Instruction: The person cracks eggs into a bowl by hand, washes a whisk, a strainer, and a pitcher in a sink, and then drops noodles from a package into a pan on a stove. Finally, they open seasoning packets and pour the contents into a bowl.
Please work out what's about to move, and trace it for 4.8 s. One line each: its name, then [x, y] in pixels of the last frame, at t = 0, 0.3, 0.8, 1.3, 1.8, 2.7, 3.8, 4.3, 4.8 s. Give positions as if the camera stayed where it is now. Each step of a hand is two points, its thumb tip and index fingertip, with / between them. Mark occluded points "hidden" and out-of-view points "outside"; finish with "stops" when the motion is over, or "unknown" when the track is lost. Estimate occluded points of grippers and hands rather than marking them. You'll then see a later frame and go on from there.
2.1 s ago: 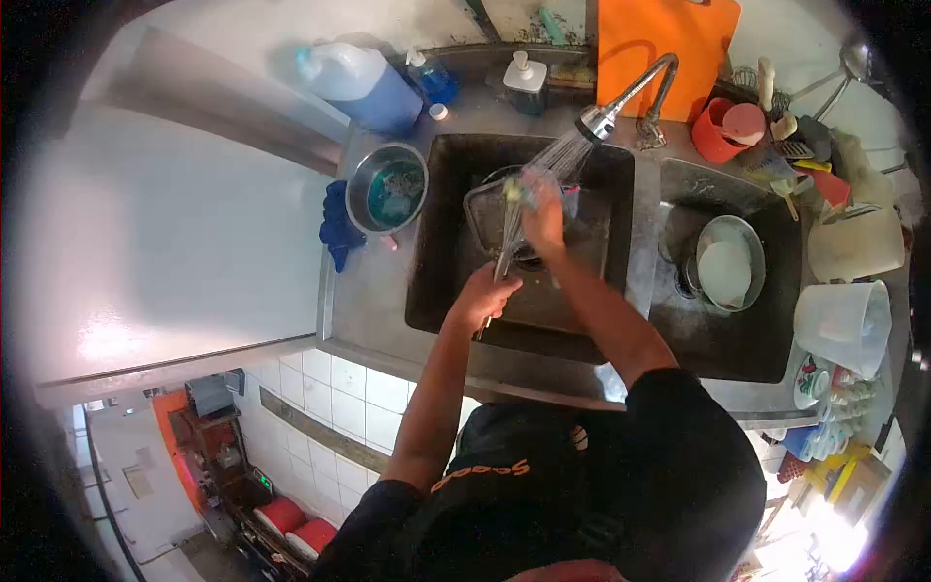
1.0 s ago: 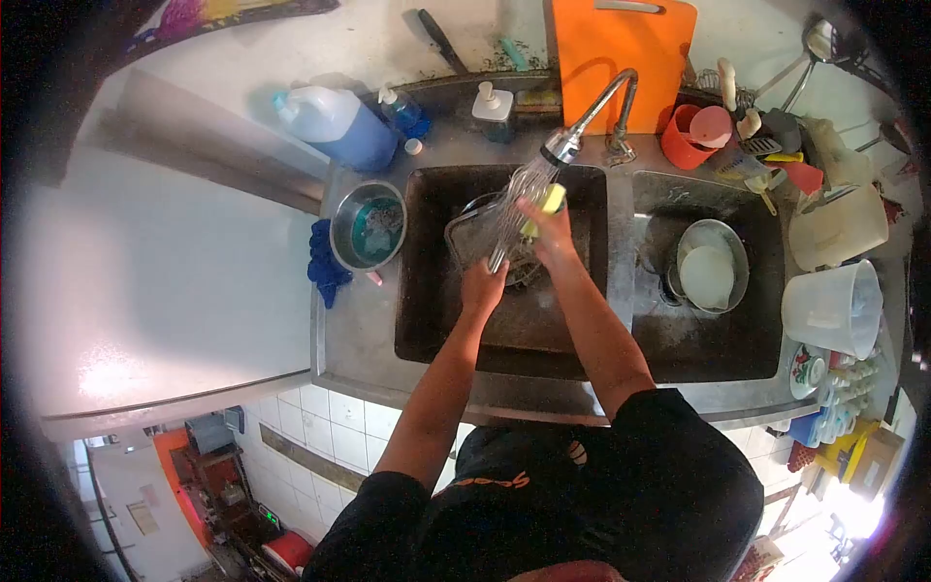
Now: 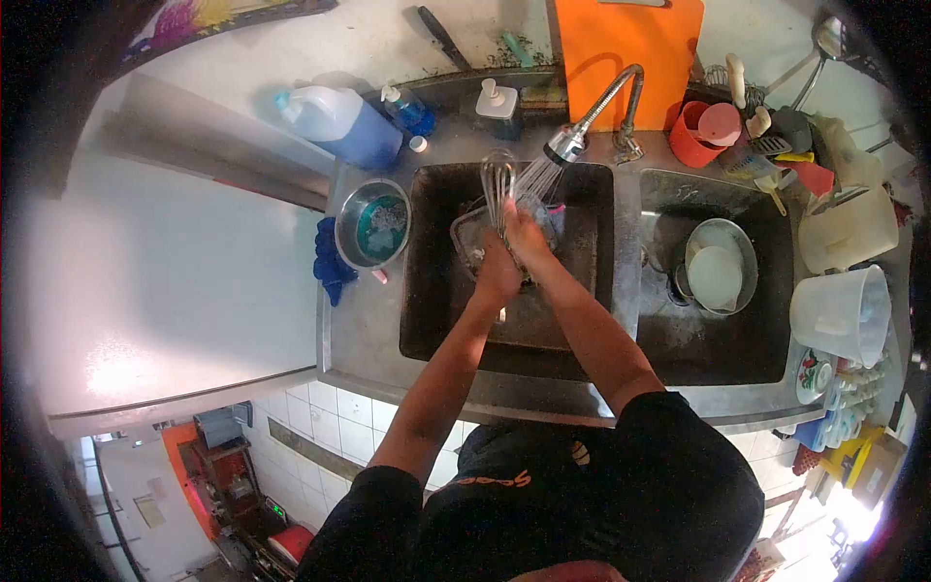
metal wire whisk: [499, 204] [491, 200] [517, 212] [504, 201] [735, 37] [783, 96] stops
yellow and green sponge: [535, 202] [542, 197] [555, 188] [597, 287] [635, 344] [691, 438] [689, 475] [691, 472] [687, 456]
translucent plastic pitcher: [714, 272] [714, 272] [714, 272] [714, 272] [714, 272] [714, 272] [744, 280] [703, 219] [735, 218]
left hand: [516, 246]/[502, 238] [506, 243]/[491, 227] [527, 240]/[512, 228] [537, 211]/[530, 197] [798, 127]/[809, 104] [825, 190]/[832, 170] [764, 257]/[757, 248] [731, 276]/[730, 267] [770, 281]/[787, 258]
right hand: [508, 198]/[516, 205] [494, 217]/[515, 216] [540, 189]/[544, 175] [589, 282]/[593, 271] [631, 342]/[638, 326] [693, 436]/[702, 420] [694, 474]/[702, 461] [696, 472]/[703, 458] [690, 457]/[702, 438]

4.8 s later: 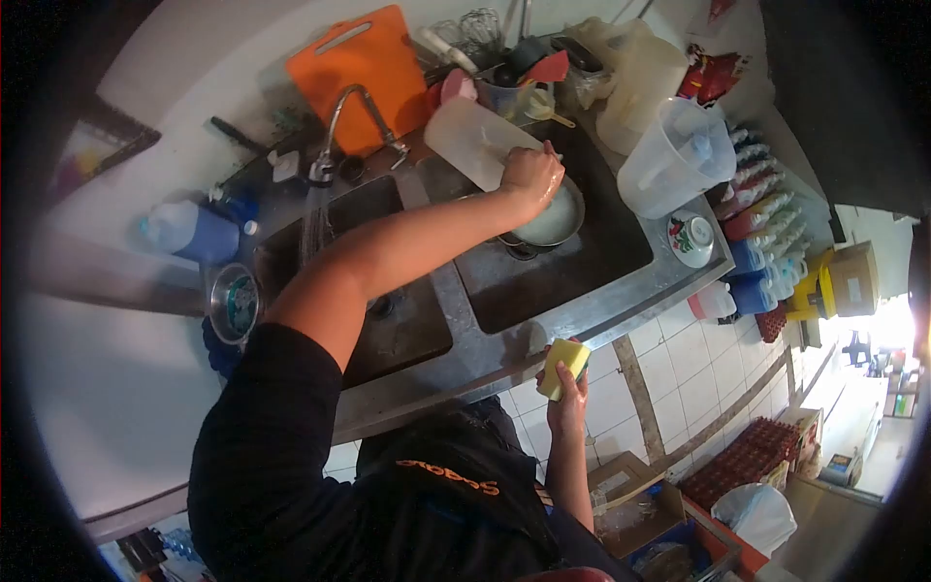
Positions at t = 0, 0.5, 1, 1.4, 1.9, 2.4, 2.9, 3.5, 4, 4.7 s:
yellow and green sponge: [563, 367] [382, 294] [244, 320] [238, 286] [297, 331] [299, 319] [302, 307] [299, 305] [304, 289] [318, 294]
translucent plastic pitcher: [480, 145] [338, 298] [313, 280] [307, 313] [305, 317] [318, 282] [299, 265] [302, 255] [317, 273] [336, 270]
left hand: [537, 171]/[544, 144] [317, 319]/[302, 302] [298, 306]/[308, 296] [290, 328]/[284, 314] [324, 332]/[312, 318] [308, 310]/[317, 308] [290, 297]/[303, 284] [294, 298]/[316, 276] [300, 292]/[307, 277] [308, 297]/[319, 290]
right hand: [562, 363]/[573, 343] [379, 297]/[381, 266] [246, 327]/[241, 303] [224, 294]/[238, 277] [293, 306]/[301, 314] [310, 297]/[319, 287] [300, 290]/[293, 286] [297, 284]/[300, 273] [307, 271]/[304, 261] [329, 276]/[321, 275]

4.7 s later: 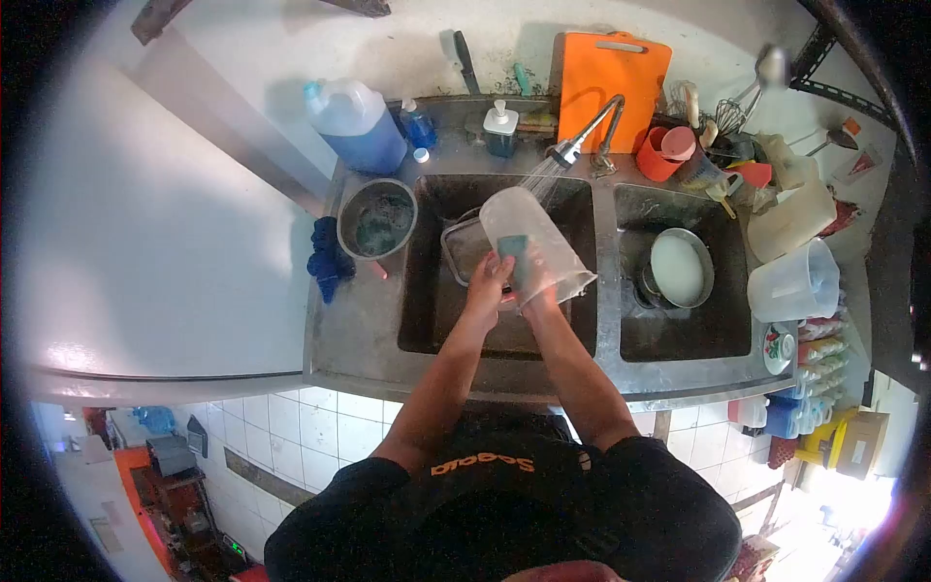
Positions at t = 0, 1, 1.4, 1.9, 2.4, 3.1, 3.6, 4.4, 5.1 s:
yellow and green sponge: [512, 259] [539, 209] [519, 209] [513, 239] [508, 262] [566, 249] [538, 201] [568, 223] [536, 210]
translucent plastic pitcher: [532, 244] [515, 259] [496, 251] [510, 221] [494, 222] [528, 243] [548, 232] [500, 231] [508, 208]
left hand: [506, 257]/[503, 254] [495, 279]/[483, 261] [486, 281]/[479, 262] [498, 243]/[487, 233] [468, 243]/[481, 238] [530, 277]/[532, 261] [511, 230]/[514, 224] [444, 242]/[458, 240] [485, 222]/[490, 220]
right hand: [537, 249]/[522, 243] [557, 214]/[565, 201] [523, 220]/[528, 208] [510, 255]/[524, 231] [528, 235]/[498, 237] [551, 247]/[561, 249] [528, 225]/[542, 205] [561, 225]/[562, 214] [539, 203]/[539, 194]

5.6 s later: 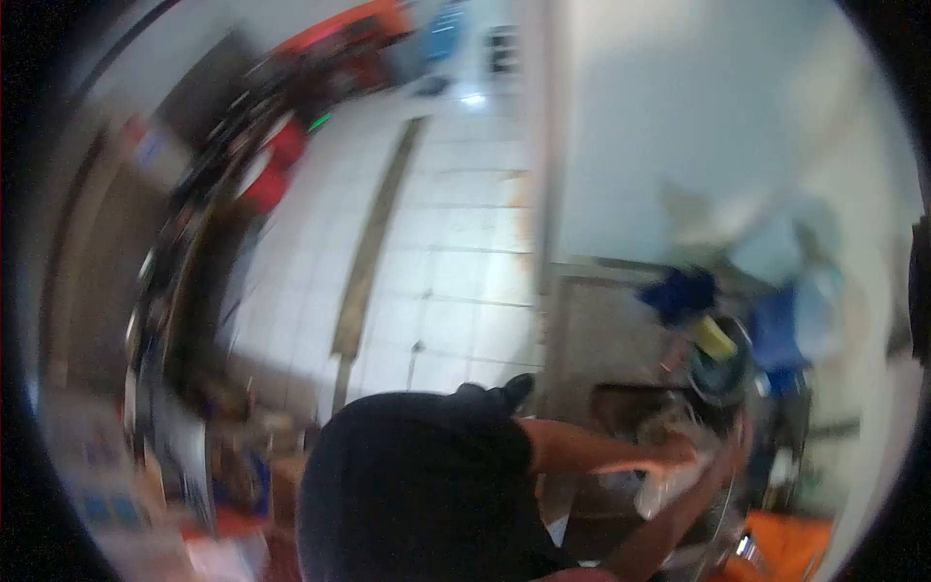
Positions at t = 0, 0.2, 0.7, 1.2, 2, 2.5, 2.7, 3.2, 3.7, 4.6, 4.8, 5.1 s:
translucent plastic pitcher: [669, 480] [690, 465] [699, 483] [697, 490] [688, 506] [707, 495] [707, 483] [700, 508] [685, 496] [688, 504] [689, 499] [696, 514]
left hand: [687, 461]/[685, 461] [712, 451]/[708, 450] [718, 451]/[713, 455] [689, 464]/[696, 447] [693, 511]/[720, 483] [715, 499]/[720, 472] [715, 481]/[706, 472] [728, 485]/[712, 489] [716, 473]/[713, 462] [727, 508]/[726, 470] [705, 515]/[722, 476] [670, 527]/[722, 496]
right hand: [727, 423]/[744, 415] [712, 469]/[725, 472] [708, 494]/[721, 499] [702, 486]/[729, 472] [716, 521]/[716, 503] [722, 507]/[708, 501] [729, 489]/[728, 488] [695, 531]/[701, 527] [692, 517]/[695, 508] [702, 527]/[704, 500] [706, 523]/[703, 499] [715, 537]/[715, 507]

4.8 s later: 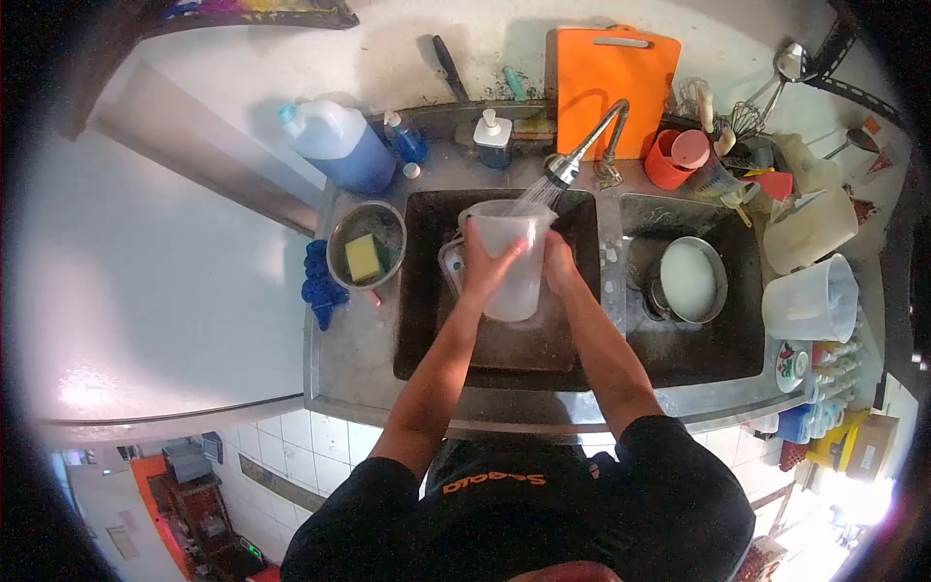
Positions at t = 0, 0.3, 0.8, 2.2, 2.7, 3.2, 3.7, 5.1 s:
translucent plastic pitcher: [511, 259] [524, 250] [488, 243] [481, 241] [482, 237] [465, 222] [465, 223] [541, 252]
left hand: [519, 244]/[483, 223] [534, 286]/[487, 234] [514, 274]/[483, 243] [507, 278]/[512, 248] [503, 273]/[493, 237] [485, 255]/[484, 236] [489, 256]/[492, 234] [523, 224]/[539, 205]
right hand: [548, 224]/[523, 231] [566, 207]/[527, 218] [535, 221]/[530, 215] [536, 226]/[538, 228] [538, 213]/[536, 220] [524, 235]/[512, 213] [521, 229]/[514, 215] [561, 217]/[564, 219]

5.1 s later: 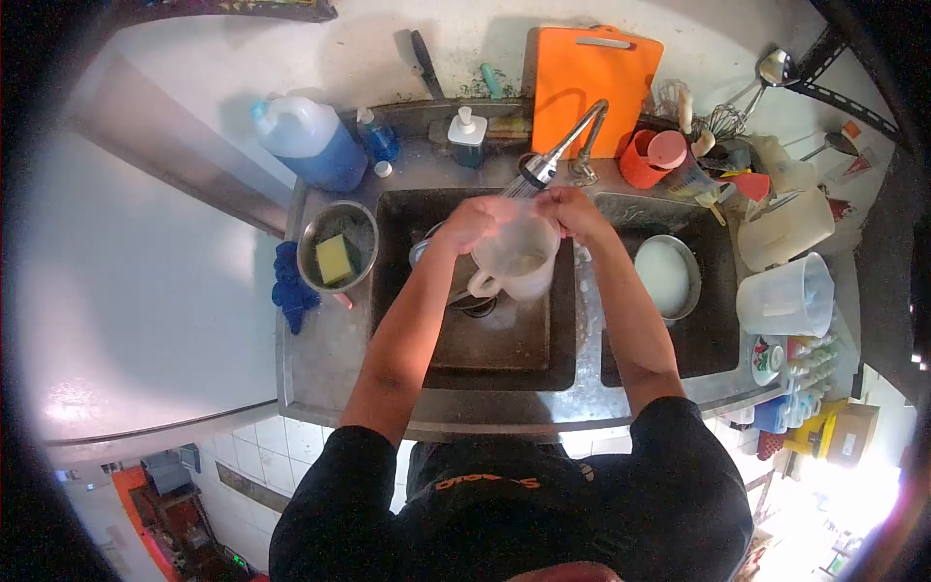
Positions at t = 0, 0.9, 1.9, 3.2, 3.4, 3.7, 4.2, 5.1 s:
translucent plastic pitcher: [516, 252] [494, 258] [487, 223] [442, 289] [433, 293] [421, 297] [438, 299] [474, 264]
chrome gooseneck spray faucet: [573, 134] [573, 134] [573, 134] [613, 169] stops
left hand: [498, 224]/[514, 205] [485, 260]/[471, 211] [464, 188]/[479, 184] [413, 317]/[426, 282] [404, 324]/[417, 287] [395, 332]/[412, 290] [408, 328]/[424, 301] [471, 256]/[488, 250]
right hand: [537, 217]/[539, 219] [520, 225]/[514, 220] [493, 205]/[480, 201] [611, 220]/[615, 207] [581, 336]/[581, 313] [567, 337]/[564, 311] [572, 252]/[582, 233] [516, 259]/[550, 244]

